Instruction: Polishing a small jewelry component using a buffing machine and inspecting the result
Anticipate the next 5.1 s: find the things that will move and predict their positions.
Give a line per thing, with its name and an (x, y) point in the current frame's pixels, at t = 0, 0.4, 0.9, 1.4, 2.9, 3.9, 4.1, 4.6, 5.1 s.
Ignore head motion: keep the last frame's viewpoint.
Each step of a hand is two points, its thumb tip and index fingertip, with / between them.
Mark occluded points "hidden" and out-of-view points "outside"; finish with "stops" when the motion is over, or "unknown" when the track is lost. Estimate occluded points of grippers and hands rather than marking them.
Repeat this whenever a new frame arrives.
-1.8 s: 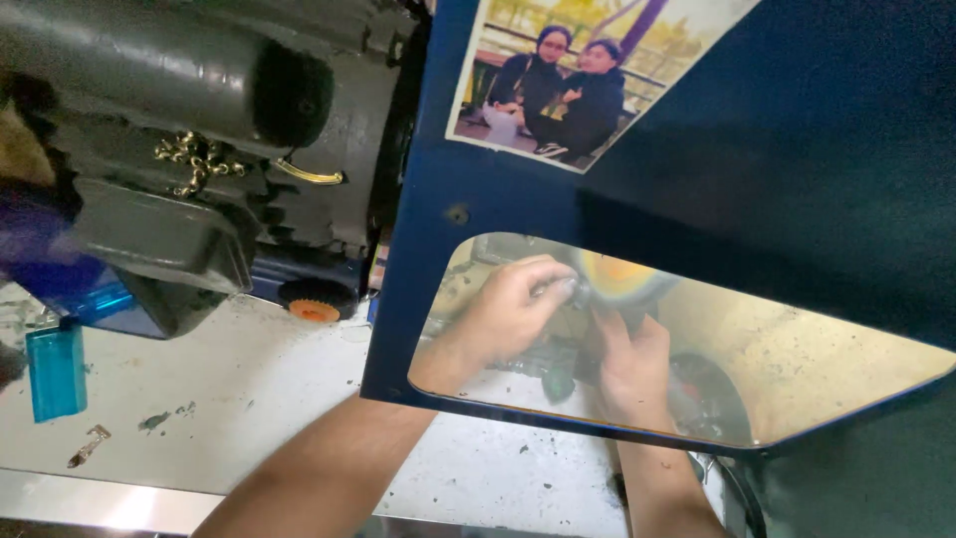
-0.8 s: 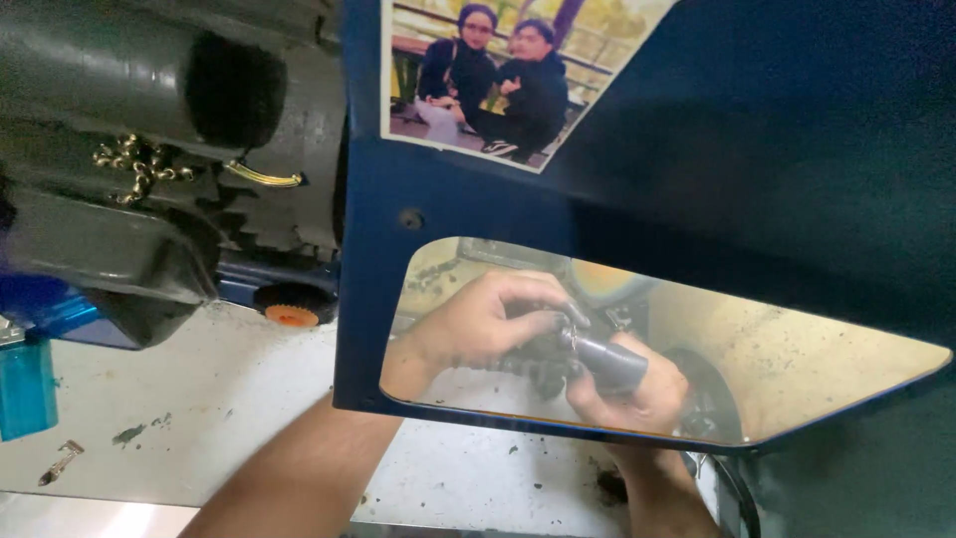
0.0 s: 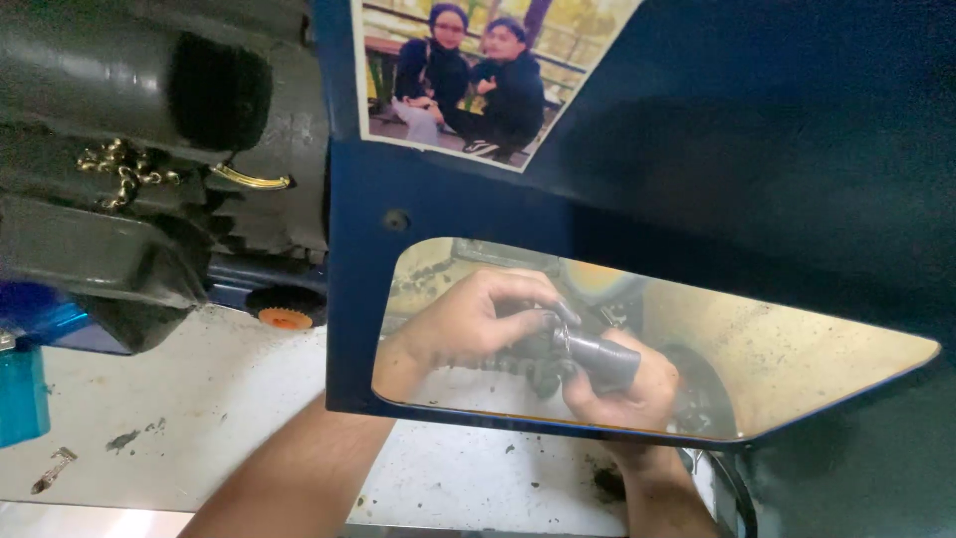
dark tapered cylindrical mandrel: (597, 357) (594, 335) (593, 326) (600, 319) (602, 342) (601, 340) (610, 329) (619, 312) (618, 310)
thin shiny jewelry chain: (566, 342) (558, 324) (559, 310) (562, 300) (573, 329) (572, 325) (583, 315) hidden hidden
left hand: (558, 319)/(573, 323) (552, 319)/(560, 305) (552, 299)/(553, 285) (556, 292)/(563, 283) (562, 302)/(573, 293) (562, 301)/(576, 298) (566, 302)/(575, 293) (570, 295)/(573, 288) (567, 297)/(567, 287)
right hand: (571, 358)/(570, 355) (572, 338)/(568, 344) (564, 330)/(563, 322) (556, 319)/(554, 345) (570, 345)/(576, 334) (572, 344)/(572, 333) (574, 334)/(574, 335) (592, 302)/(584, 316) (583, 305)/(583, 321)

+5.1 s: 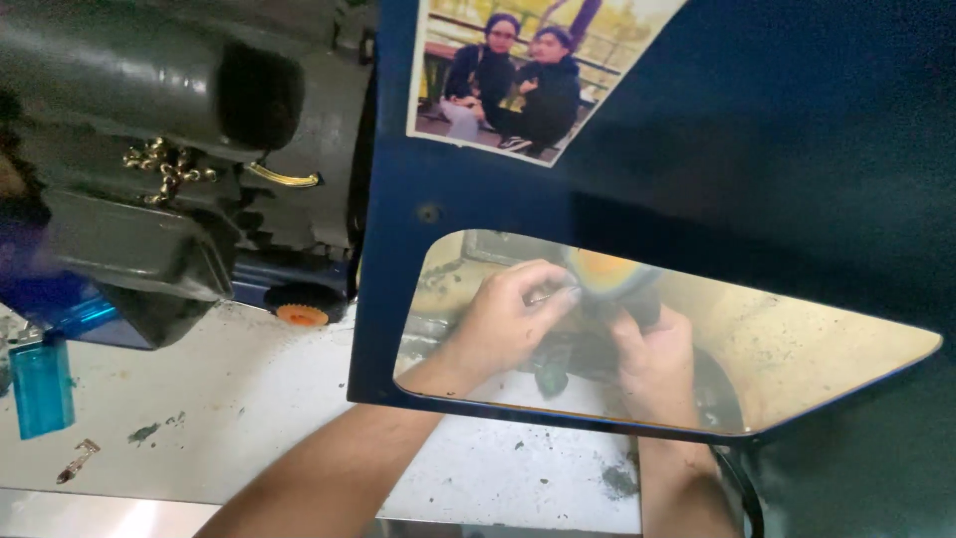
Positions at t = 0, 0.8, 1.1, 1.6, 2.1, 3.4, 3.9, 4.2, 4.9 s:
dark tapered cylindrical mandrel: (627, 306) (614, 302) (609, 309) (587, 326) (600, 325) (603, 322) (599, 318) (594, 321) (606, 304)
thin shiny jewelry chain: hidden (570, 285) (576, 295) (569, 301) (577, 311) (575, 308) (570, 305) (572, 303) (569, 295)
left hand: (577, 293)/(577, 284) (567, 278)/(567, 267) (568, 286)/(567, 273) (562, 285)/(571, 274) (567, 290)/(579, 280) (561, 279)/(571, 272) (555, 274)/(571, 276) (559, 278)/(575, 277) (556, 291)/(577, 283)
right hand: (592, 301)/(592, 316) (579, 295)/(577, 326) (581, 307)/(586, 332) (555, 326)/(549, 351) (554, 344)/(552, 339) (568, 335)/(561, 333) (577, 328)/(571, 320) (565, 330)/(563, 338) (583, 298)/(587, 323)

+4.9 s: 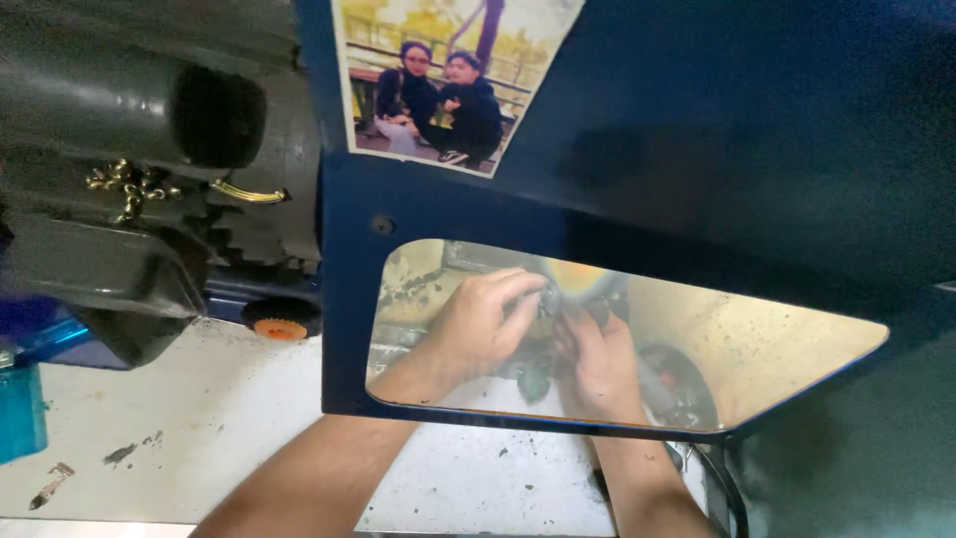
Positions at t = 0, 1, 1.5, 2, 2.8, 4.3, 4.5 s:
dark tapered cylindrical mandrel: (584, 308) (576, 342) (584, 337) (585, 312) (579, 330) (582, 310) (575, 316)
thin shiny jewelry chain: (547, 300) (563, 327) (568, 326) (549, 298) (545, 316) (551, 296) (559, 303)
left hand: (533, 297)/(554, 288) (545, 301)/(563, 294) (541, 310)/(563, 304) (541, 311)/(543, 310) (530, 295)/(538, 285) (536, 308)/(559, 291) (531, 301)/(559, 290)
right hand: (562, 303)/(566, 327) (542, 360)/(546, 338) (552, 346)/(548, 336) (565, 305)/(551, 310) (550, 344)/(544, 336) (563, 313)/(566, 338) (552, 314)/(548, 356)

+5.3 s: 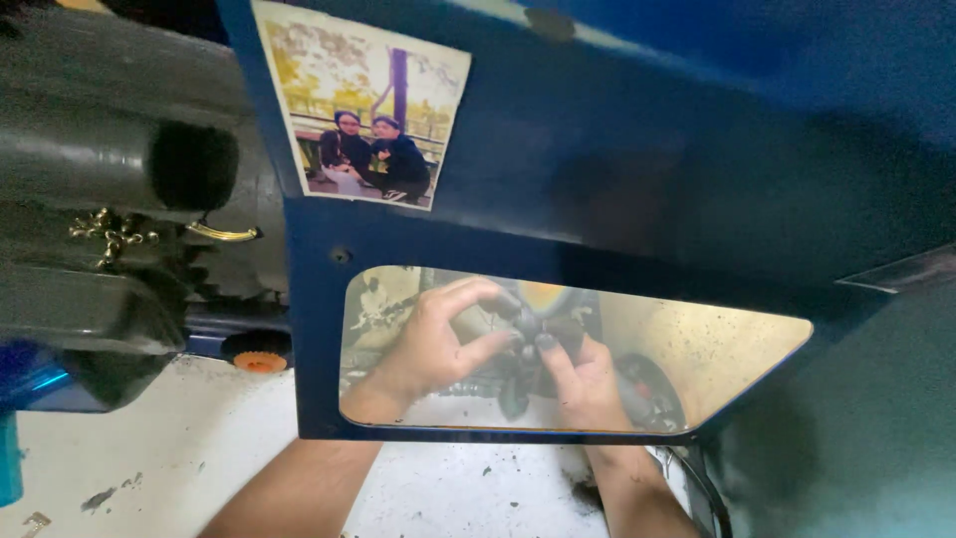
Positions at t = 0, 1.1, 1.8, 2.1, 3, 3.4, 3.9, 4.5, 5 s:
dark tapered cylindrical mandrel: (556, 332) (534, 347) (527, 346) (530, 344) (554, 337) (560, 327) stops
thin shiny jewelry chain: (530, 324) (523, 334) (502, 331) (505, 320) (534, 329) (530, 320) stops
left hand: (523, 337)/(516, 299) (508, 313)/(512, 301) (511, 318)/(500, 288) (505, 316)/(497, 287) (520, 329)/(520, 301) (526, 324)/(522, 310) (523, 322)/(516, 308) stops
right hand: (525, 337)/(511, 346) (517, 352)/(513, 347) (502, 358)/(505, 348) (505, 355)/(506, 353) (522, 346)/(518, 340) (535, 325)/(530, 328) (533, 333)/(531, 331) stops

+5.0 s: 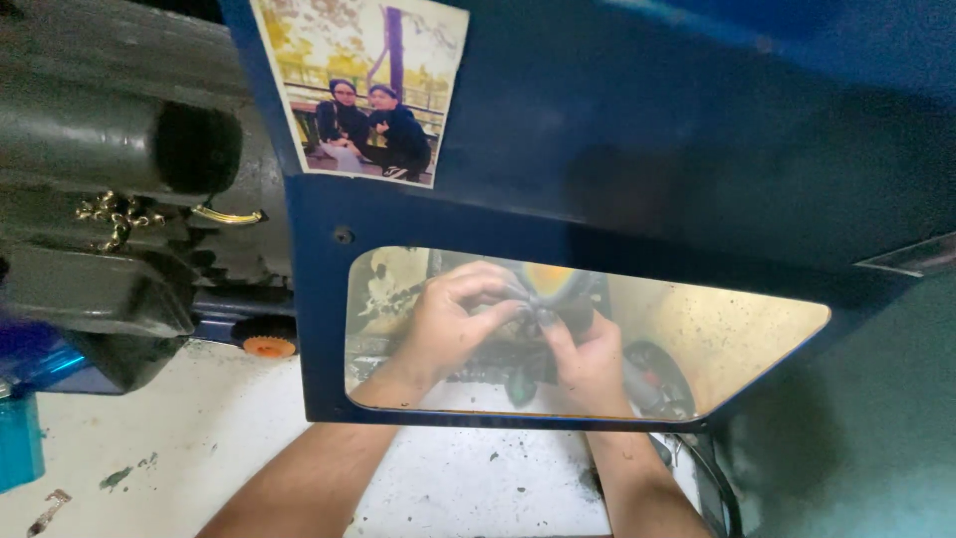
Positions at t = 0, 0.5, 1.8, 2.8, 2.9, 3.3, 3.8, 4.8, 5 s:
dark tapered cylindrical mandrel: (566, 317) (567, 316) (567, 316) (566, 316) (566, 316) (566, 316) (562, 313) (536, 328) (537, 324)
thin shiny jewelry chain: (535, 306) (534, 306) (534, 305) (533, 306) (533, 306) (534, 306) (531, 303) (515, 309) (513, 301)
left hand: (527, 305)/(523, 294) (533, 306)/(524, 294) (529, 305)/(522, 293) (527, 304)/(520, 294) (526, 303)/(519, 294) (528, 306)/(520, 294) (523, 300)/(517, 290) (520, 312)/(510, 270) (515, 300)/(501, 262)
right hand: (540, 318)/(539, 326) (541, 314)/(540, 329) (542, 315)/(537, 333) (538, 315)/(537, 330) (538, 315)/(538, 331) (539, 315)/(537, 330) (532, 322)/(525, 313) (513, 336)/(514, 333) (509, 336)/(517, 325)

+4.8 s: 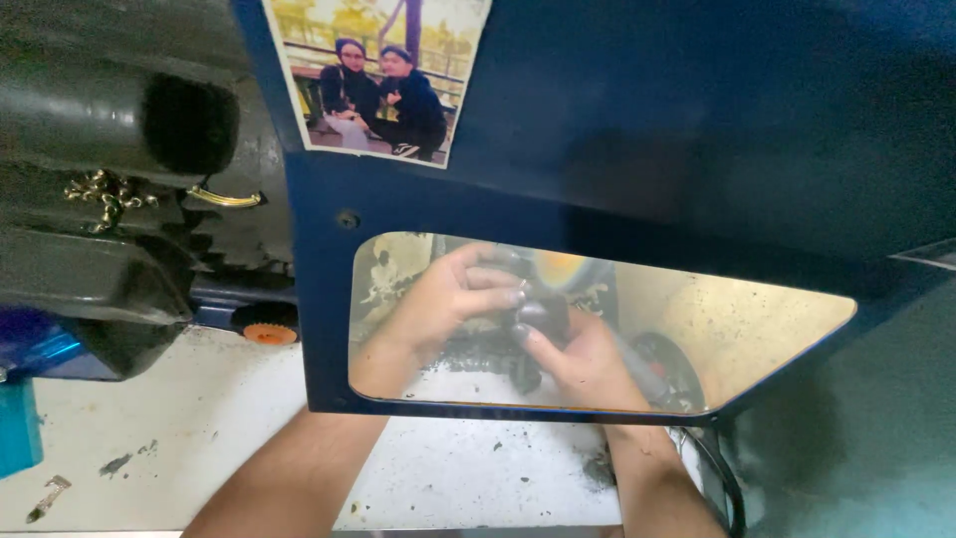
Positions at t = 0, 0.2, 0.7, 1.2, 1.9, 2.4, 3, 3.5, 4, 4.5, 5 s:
dark tapered cylindrical mandrel: (542, 318) (543, 314) (542, 323) (570, 306) (566, 303) (568, 304) (561, 311) (559, 311) (553, 311) (549, 316) (537, 328)
left hand: (527, 302)/(517, 259) (521, 289)/(508, 250) (522, 287)/(516, 253) (540, 297)/(535, 272) (536, 289)/(531, 270) (536, 294)/(528, 273) (514, 307)/(525, 297) (521, 310)/(518, 302) (518, 296)/(518, 281) (518, 290)/(522, 280) (518, 283)/(526, 259)
right hand: (519, 326)/(520, 323) (514, 326)/(522, 314) (511, 330)/(512, 327) (542, 304)/(530, 304) (543, 308)/(534, 300) (545, 307)/(536, 304) (530, 314)/(528, 312) (526, 306)/(530, 320) (521, 314)/(563, 322) (513, 329)/(514, 330) (513, 349)/(504, 340)

